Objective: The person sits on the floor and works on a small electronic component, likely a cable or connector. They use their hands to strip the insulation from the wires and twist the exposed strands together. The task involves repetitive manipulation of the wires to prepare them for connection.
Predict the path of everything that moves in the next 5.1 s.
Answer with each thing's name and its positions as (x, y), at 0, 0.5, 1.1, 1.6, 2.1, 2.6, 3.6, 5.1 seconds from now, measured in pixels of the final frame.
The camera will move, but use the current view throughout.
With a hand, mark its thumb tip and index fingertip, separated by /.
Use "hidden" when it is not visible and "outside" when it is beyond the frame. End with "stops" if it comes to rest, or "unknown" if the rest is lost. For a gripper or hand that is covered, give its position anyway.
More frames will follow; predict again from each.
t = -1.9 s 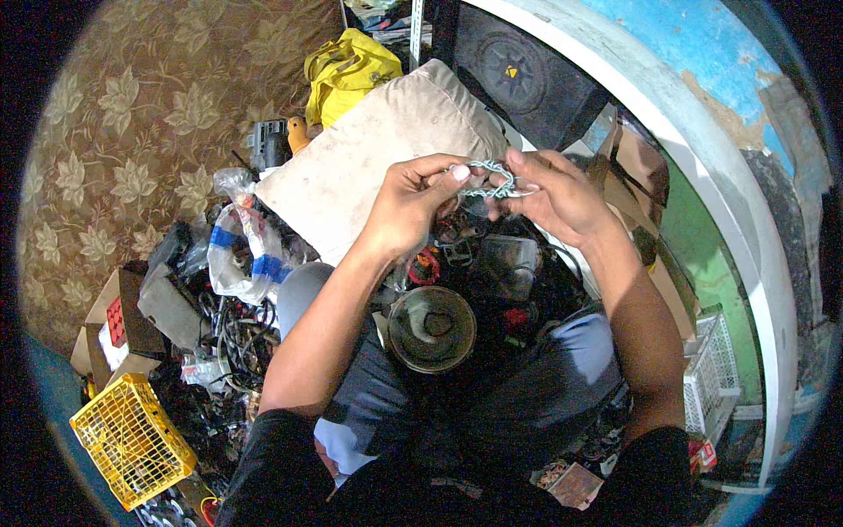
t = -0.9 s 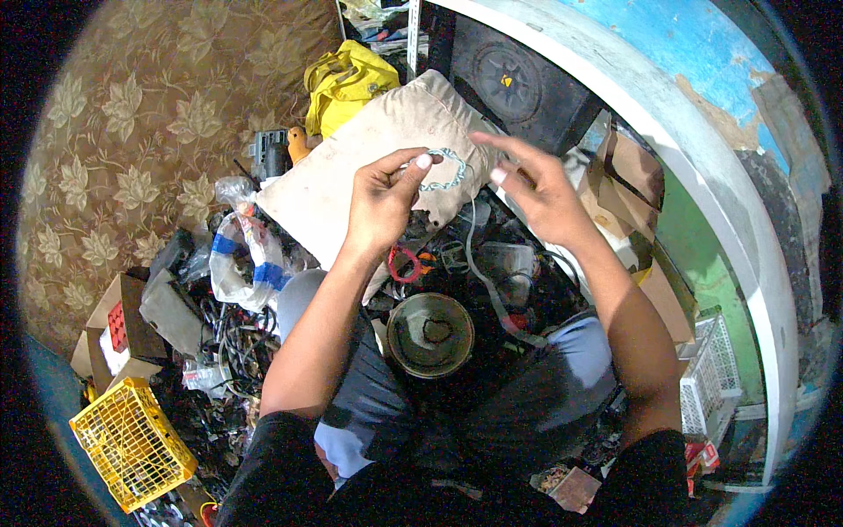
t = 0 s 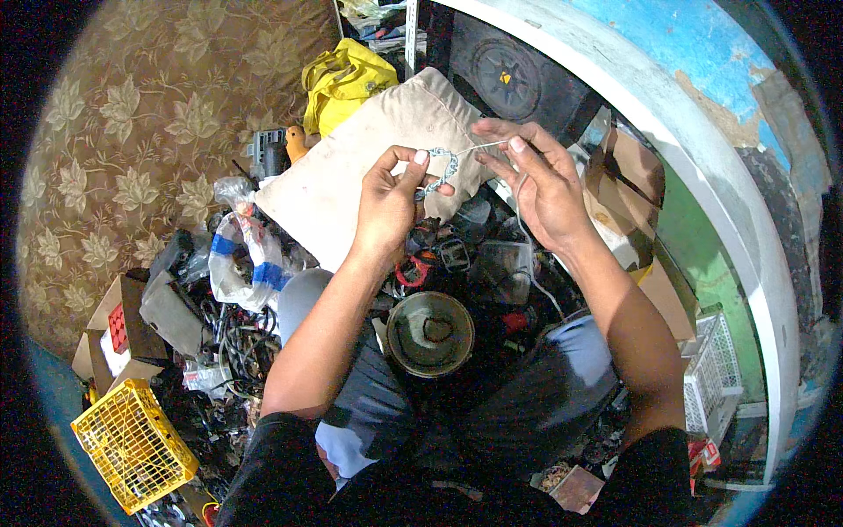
coiled white and teal wire: (439, 169) (442, 187) (426, 182) (434, 185) (438, 188) (441, 190) (458, 198) (474, 198)
left hand: (424, 150)/(428, 164) (440, 169)/(435, 171) (424, 167)/(418, 176) (426, 167)/(419, 174) (428, 171)/(421, 179) (428, 173)/(420, 178) (458, 186)/(452, 187) (467, 190)/(468, 184)
right hand: (517, 135)/(500, 138) (471, 184)/(470, 177) (501, 175)/(478, 167) (594, 116)/(575, 99) (510, 173)/(510, 170) (501, 189)/(506, 187) (466, 193)/(465, 182) (607, 121)/(601, 118)

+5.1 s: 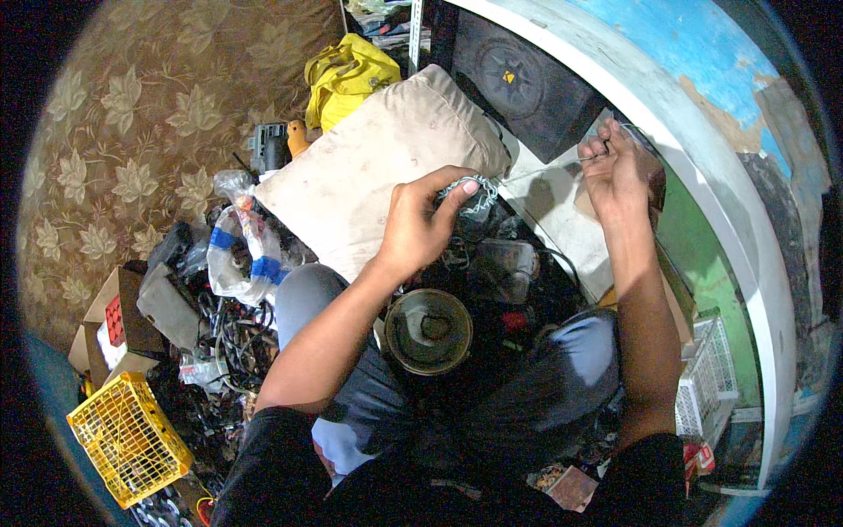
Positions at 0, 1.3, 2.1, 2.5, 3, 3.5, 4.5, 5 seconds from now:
coiled white and teal wire: (477, 195) (463, 184) (479, 197) (478, 203) (480, 221) (484, 224) (465, 200) (473, 207)
left hand: (471, 186)/(472, 181) (448, 175)/(453, 169) (476, 197)/(464, 172) (467, 197)/(456, 169) (467, 211)/(462, 174) (469, 223)/(467, 169) (454, 198)/(452, 188) (455, 209)/(460, 187)
right hand: (611, 122)/(606, 119) (508, 203)/(511, 198) (479, 199)/(496, 201) (480, 187)/(490, 194) (471, 206)/(460, 199) (483, 174)/(481, 179) (570, 132)/(550, 119) (486, 200)/(487, 189)

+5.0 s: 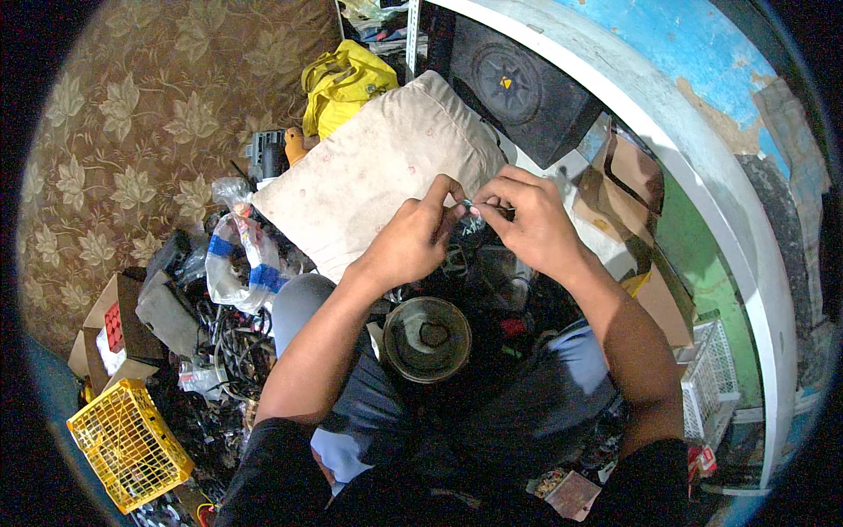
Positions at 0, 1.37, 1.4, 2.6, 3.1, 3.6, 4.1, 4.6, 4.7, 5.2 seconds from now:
left hand: (452, 218)/(457, 195) (461, 216)/(462, 188) (462, 217)/(462, 186) (456, 206)/(452, 199) (449, 208)/(448, 199) (461, 226)/(461, 200) (465, 238)/(465, 208) (462, 240)/(461, 205) (465, 240)/(462, 204) (465, 244)/(461, 224)
right hand: (484, 209)/(484, 198) (476, 196)/(462, 193) (476, 197)/(462, 194) (551, 143)/(540, 134) (492, 216)/(490, 211) (496, 214)/(496, 202) (480, 230)/(477, 220) (475, 218)/(473, 229) (476, 212)/(474, 222) (549, 143)/(546, 155)

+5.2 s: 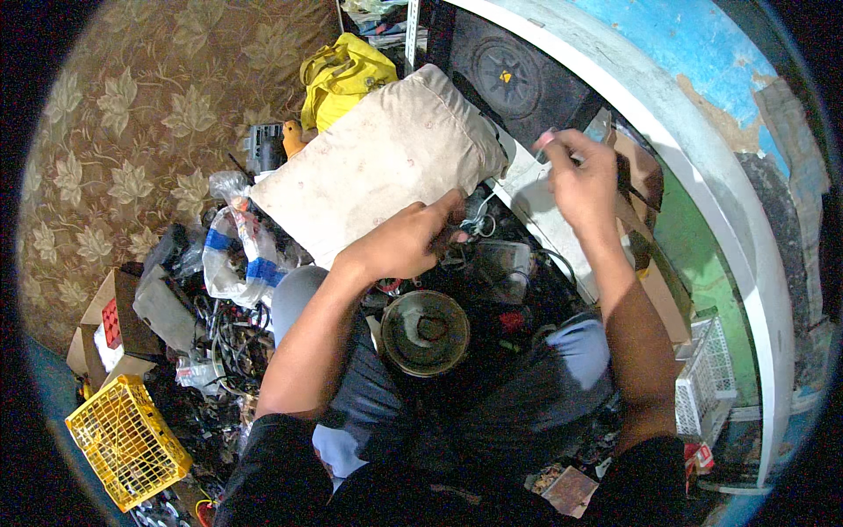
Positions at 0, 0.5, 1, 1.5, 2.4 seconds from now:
coiled white and teal wire: (472, 223) (471, 218) (446, 176) (435, 177) (453, 185)
left hand: (463, 235)/(458, 215) (463, 225)/(457, 221) (440, 168)/(440, 167) (425, 162)/(427, 165) (452, 190)/(438, 171)
right hand: (546, 134)/(543, 147) (617, 124)/(613, 124) (583, 107)/(561, 112) (463, 175)/(454, 163) (452, 195)/(449, 166)

